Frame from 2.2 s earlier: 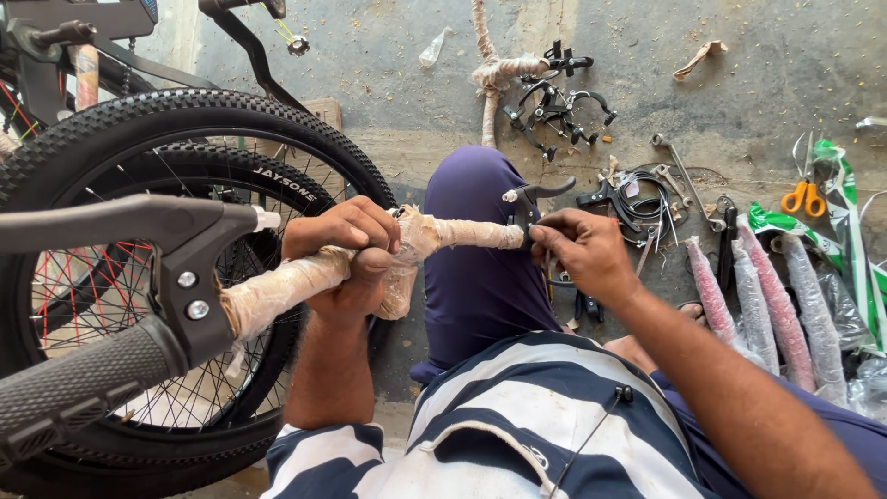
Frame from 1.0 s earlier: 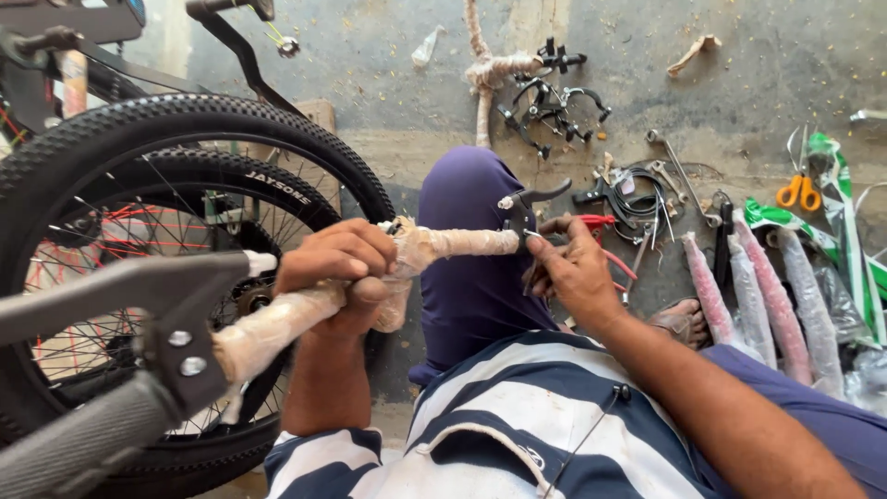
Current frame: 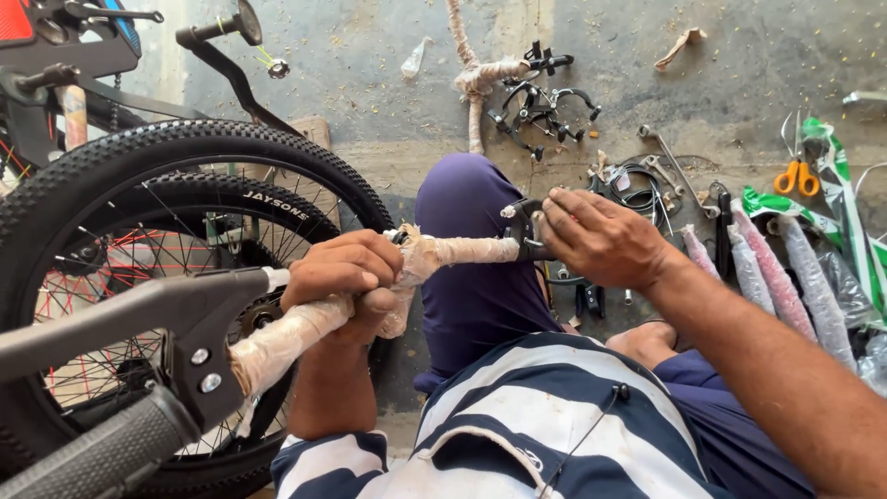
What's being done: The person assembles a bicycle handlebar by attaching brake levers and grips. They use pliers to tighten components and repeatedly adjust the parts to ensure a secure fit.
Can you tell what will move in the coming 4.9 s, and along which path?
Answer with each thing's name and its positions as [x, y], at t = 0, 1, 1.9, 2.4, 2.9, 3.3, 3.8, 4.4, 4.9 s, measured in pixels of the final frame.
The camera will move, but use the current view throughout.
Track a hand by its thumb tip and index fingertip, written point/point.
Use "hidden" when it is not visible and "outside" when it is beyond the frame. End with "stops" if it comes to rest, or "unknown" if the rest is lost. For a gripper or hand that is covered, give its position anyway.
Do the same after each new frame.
paper-wrapped handlebar with black grips: [413, 255] [401, 5] [403, 58] [397, 44] stops
paper-wrapped handlebar with bare ends: [474, 80] [474, 80] [474, 80] [474, 80] [474, 80] [474, 80] [474, 80] [484, 5] [550, 52]
black brake lever: [593, 193] [593, 193] [593, 193] [592, 194] [645, 173] [689, 188] [666, 276] [680, 261] [770, 248]
thin metal socket wrench: [541, 222] [645, 250] [639, 263] stops
left hand: [389, 302]/[364, 274] outside [316, 71]/[344, 83] [481, 143]/[458, 133] [608, 134]/[597, 113] [685, 210]/[707, 172] [496, 172]/[472, 159] [531, 26]/[537, 10] outside
right hand: [549, 244]/[547, 219] [627, 261]/[634, 265] [573, 292]/[577, 286] [569, 201]/[577, 194] [639, 198]/[661, 190] [688, 213]/[707, 184] [639, 295]/[643, 282] [648, 272]/[652, 264] [735, 256]/[742, 253]

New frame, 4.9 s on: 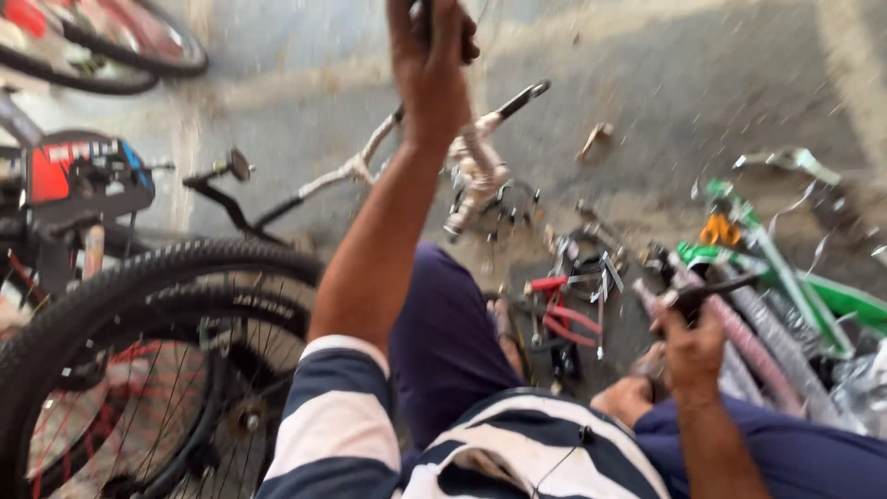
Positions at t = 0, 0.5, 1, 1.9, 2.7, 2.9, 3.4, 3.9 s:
paper-wrapped handlebar with bare ends: [478, 164] [547, 206] [586, 238] [557, 239] [574, 211] [571, 200] [632, 240] [628, 237]
black brake lever: [693, 297] [693, 302] [708, 281] [744, 250] [750, 333] [794, 333] [800, 301] [807, 257]
left hand: [447, 8]/outside [540, 155]/[522, 136] [629, 245]/[597, 226] [650, 281]/[644, 255] [408, 116]/[436, 146] [357, 104]/[409, 138] [530, 232]/[562, 240] [617, 243]/[615, 193]
right hand: [662, 308]/[668, 304] [670, 308]/[677, 296] [717, 283]/[697, 268] [733, 216]/[704, 248] [746, 294]/[733, 291] [792, 315]/[780, 308] [781, 277]/[783, 270] [715, 262]/[726, 250]

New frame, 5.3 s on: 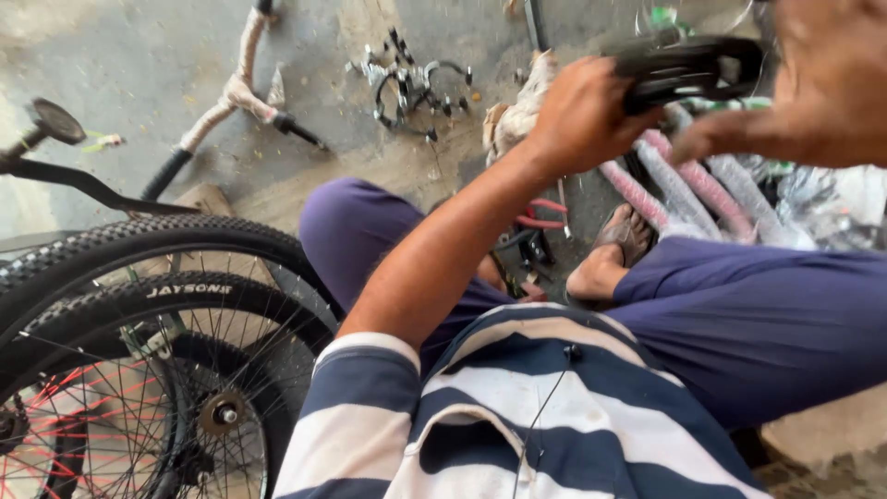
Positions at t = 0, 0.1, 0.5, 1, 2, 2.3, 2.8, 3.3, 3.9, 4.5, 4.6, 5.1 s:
paper-wrapped handlebar with bare ends: [516, 125] [513, 94] [492, 96] [474, 95] [467, 104] [494, 71] [495, 73] [524, 114] [530, 132] [528, 129] [512, 119] [499, 51]
black brake lever: [686, 69] [592, 54] [602, 33] [543, 10] outside outside outside [755, 65] [755, 113] [664, 132] [601, 80] [529, 52]
left hand: [646, 111]/[637, 90] [627, 75]/[614, 54] [612, 56]/[591, 39] [369, 74]/[350, 49] outside outside [644, 37]/outside [672, 133]/[666, 97] [674, 198]/[670, 183] [652, 145]/[654, 122] [626, 99]/[633, 74] [562, 59]/[550, 34]
right hand: [667, 146]/[710, 14] [677, 87]/outside [560, 129]/[569, 107] [612, 90]/[609, 48] [554, 81]/[573, 23] [580, 74]/[593, 38] outside [719, 50]/[693, 71] [688, 125]/[698, 153] [657, 162]/[684, 103] [708, 102]/[739, 57] [529, 204]/[522, 174]

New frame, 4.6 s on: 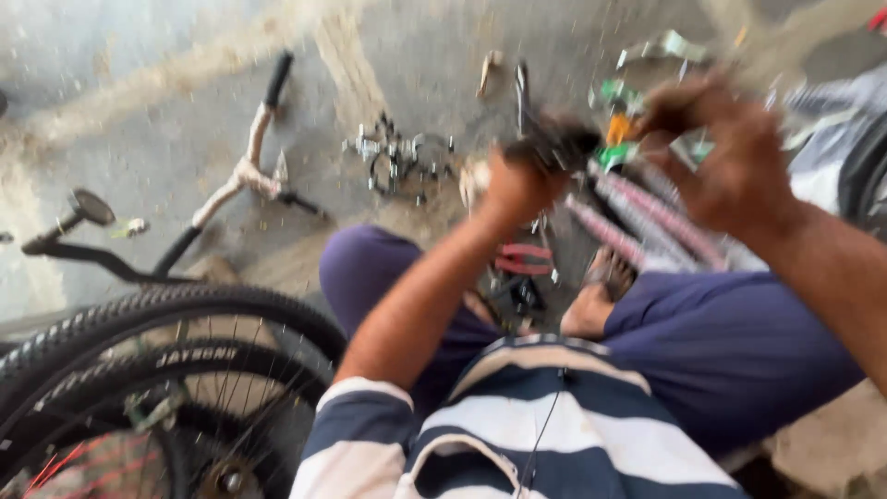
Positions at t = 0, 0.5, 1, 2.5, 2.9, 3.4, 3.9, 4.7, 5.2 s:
paper-wrapped handlebar with bare ends: [485, 183] [468, 131] [460, 139] [465, 151] [468, 150] [464, 151] [463, 165] [505, 172] [461, 158]
black brake lever: [554, 147] [492, 130] [493, 103] [508, 176] [510, 185] [516, 177] [489, 115] hidden hidden
red-handled pliers: [520, 259] [520, 259] [607, 211] [580, 196] [598, 172] [578, 204] [547, 271] [537, 276] [537, 276]
left hand: [576, 161]/[579, 141] [520, 133]/[508, 116] [523, 116]/[505, 115] [490, 185]/[491, 159] [493, 187]/[492, 163] [491, 184]/[482, 155] [481, 128]/[462, 112] [497, 126]/[508, 148] [504, 98]/[488, 77]
right hand: [631, 160]/[648, 126] [514, 255]/[505, 229] [624, 220]/[609, 226] [615, 202]/[603, 198] [636, 188]/[621, 183] [614, 209]/[604, 211] [539, 272]/[554, 237] [637, 188]/[638, 175] [558, 109]/[571, 90]

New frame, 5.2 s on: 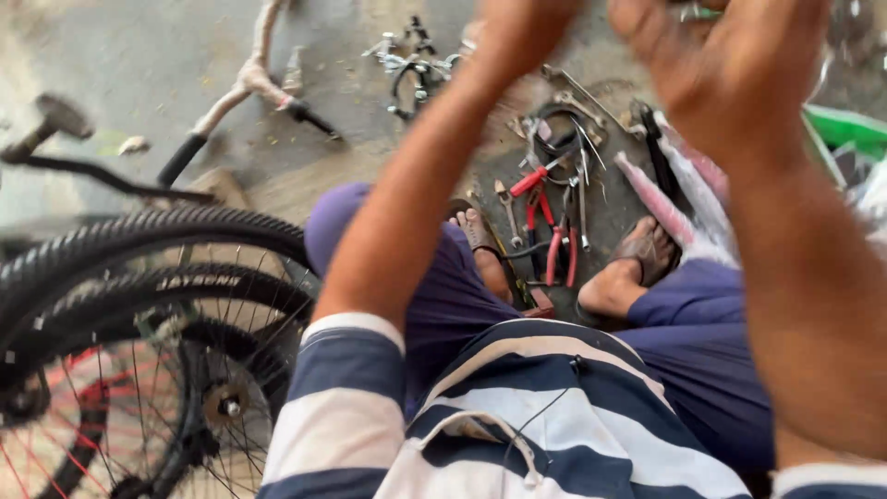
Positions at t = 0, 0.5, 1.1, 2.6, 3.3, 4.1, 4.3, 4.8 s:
paper-wrapped handlebar with bare ends: [501, 96] [459, 72] [514, 17] [523, 89] outside outside outside outside
black brake lever: hidden hidden [578, 3] hidden hidden outside outside outside
black brake lever: [532, 251] [531, 258] [558, 206] [766, 107] outside outside outside outside
left hand: [570, 18]/outside outside outside [676, 164]/[667, 143] outside outside outside outside
right hand: [642, 61]/[667, 33] [549, 269]/[546, 256] [547, 219]/[543, 211] [692, 84]/[705, 85] [570, 165]/[580, 162] outside outside [642, 13]/outside

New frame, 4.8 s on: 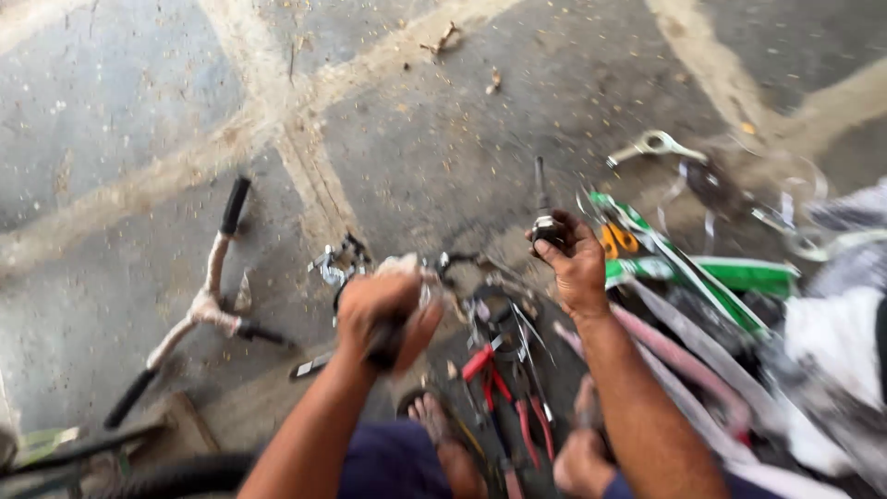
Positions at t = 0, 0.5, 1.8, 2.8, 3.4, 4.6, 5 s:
paper-wrapped handlebar with bare ends: [402, 280] [427, 355] [452, 359] [449, 351] [425, 339] [394, 339] [410, 335]
black brake lever: [547, 225] [658, 416] outside outside [606, 288] [392, 187] [424, 185]
red-handled pliers: [531, 416] [531, 416] [531, 416] [531, 416] [531, 416] [555, 369] [769, 273]
left hand: [435, 301]/[416, 315] [559, 372]/[530, 361] [602, 443]/[599, 425] [630, 449]/[630, 427] [594, 344]/[571, 321] [455, 220]/[435, 233] [475, 223]/[452, 235]
right hand: [538, 243]/[552, 215] [685, 424]/[651, 405] outside [619, 496]/outside [673, 465]/[673, 391] [561, 410]/[546, 375] [700, 403]/[838, 277]

